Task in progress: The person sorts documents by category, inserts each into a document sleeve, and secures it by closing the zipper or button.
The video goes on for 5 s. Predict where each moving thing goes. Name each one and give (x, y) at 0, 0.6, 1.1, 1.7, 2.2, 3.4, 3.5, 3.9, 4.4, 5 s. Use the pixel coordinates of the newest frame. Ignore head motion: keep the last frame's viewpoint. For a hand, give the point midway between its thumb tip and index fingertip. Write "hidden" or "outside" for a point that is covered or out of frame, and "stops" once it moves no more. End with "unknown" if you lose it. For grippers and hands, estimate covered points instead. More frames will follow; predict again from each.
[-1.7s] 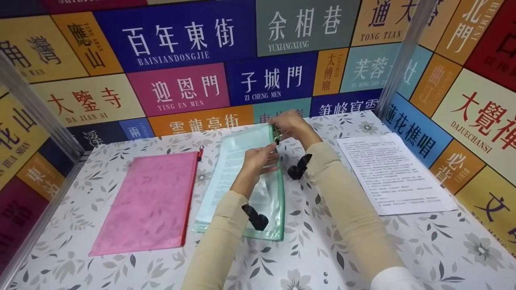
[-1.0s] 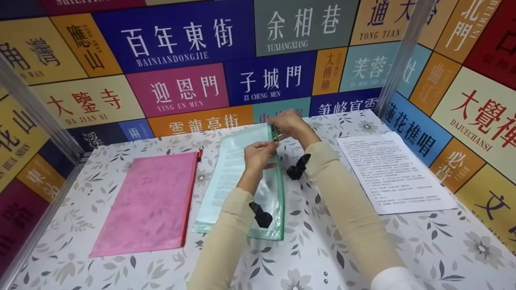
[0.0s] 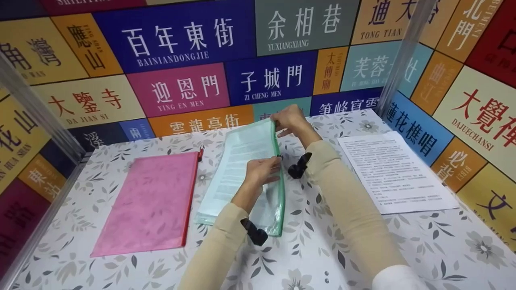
left hand: (285, 156) (281, 168) (279, 177) (271, 196) (270, 220) (271, 264) (272, 262) (277, 254) (274, 234) (243, 201)
right hand: (276, 115) (278, 115) (278, 115) (281, 115) (284, 113) (287, 114) (286, 114) (287, 113) (287, 116) (296, 125)

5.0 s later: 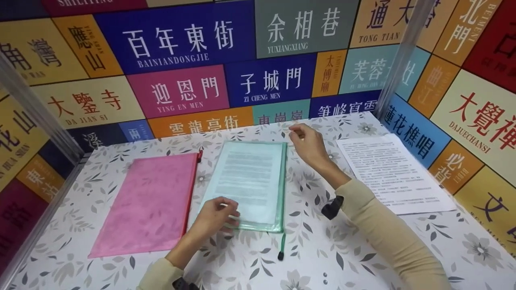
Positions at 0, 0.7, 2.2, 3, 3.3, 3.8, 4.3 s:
left hand: (242, 202) (204, 184) (190, 188) (191, 195) stops
right hand: (295, 127) (324, 135) (404, 154) (411, 174) (413, 173) unknown

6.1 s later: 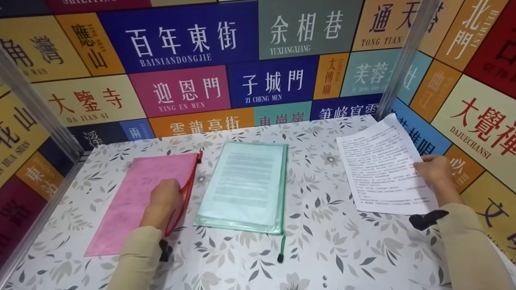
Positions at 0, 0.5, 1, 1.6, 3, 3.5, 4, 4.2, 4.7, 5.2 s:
stack of printed white papers: (385, 168) (381, 158) (367, 150) (340, 151) (288, 148) (269, 155) (251, 162) (245, 166) (232, 167) (223, 176)
left hand: (187, 191) (186, 189) (179, 186) (181, 186) (182, 179) stops
right hand: (422, 159) (418, 149) (399, 143) (373, 145) (320, 145) (303, 150) (285, 158) (279, 161) (266, 165) (257, 171)

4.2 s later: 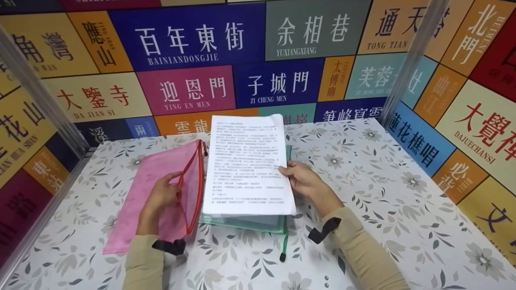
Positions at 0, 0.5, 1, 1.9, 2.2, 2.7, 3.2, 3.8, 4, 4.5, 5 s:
stack of printed white papers: (248, 165) (236, 166) (227, 175) (231, 183) (230, 179) (230, 176) (230, 178) (223, 182) (221, 182) (216, 184) (214, 183)
left hand: (186, 176) (186, 174) (185, 173) (187, 174) (191, 174) (193, 175) (195, 175) (201, 176) (200, 175) stops
right hand: (282, 161) (269, 165) (261, 171) (265, 170) (265, 167) (265, 163) (264, 161) (254, 167) (251, 169) (246, 168) (248, 165)

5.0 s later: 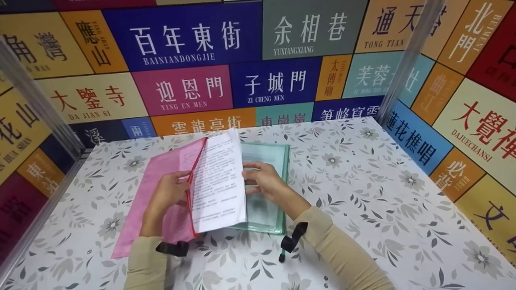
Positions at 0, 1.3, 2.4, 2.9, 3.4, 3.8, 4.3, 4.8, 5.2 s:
pink zipper document sleeve: (161, 197) (165, 194) (177, 191) (177, 190) (181, 190) (184, 187) stops
stack of printed white papers: (212, 184) (201, 179) (202, 183) (201, 182) (203, 181) (204, 181) (206, 182) stops
left hand: (195, 175) (194, 167) (202, 165) (201, 164) (200, 163) (200, 163) (204, 165) stops
right hand: (246, 165) (226, 170) (211, 177) (208, 180) (211, 174) (222, 155) (228, 130) (223, 118) (220, 118)

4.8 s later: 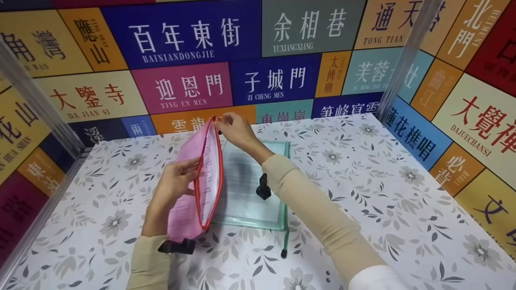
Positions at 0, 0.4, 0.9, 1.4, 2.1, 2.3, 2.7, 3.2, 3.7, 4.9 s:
stack of printed white papers: (208, 179) (209, 180) (210, 182) (208, 187) (193, 189) (193, 189) (194, 188) (196, 188) (197, 187) (192, 185)
left hand: (205, 161) (207, 162) (211, 164) (219, 169) (225, 176) (226, 173) (230, 164) (232, 149) (232, 143) (233, 164)
right hand: (223, 115) (220, 115) (221, 122) (224, 120) (221, 122) (220, 123) (223, 123) (226, 125) (228, 125) (230, 122)

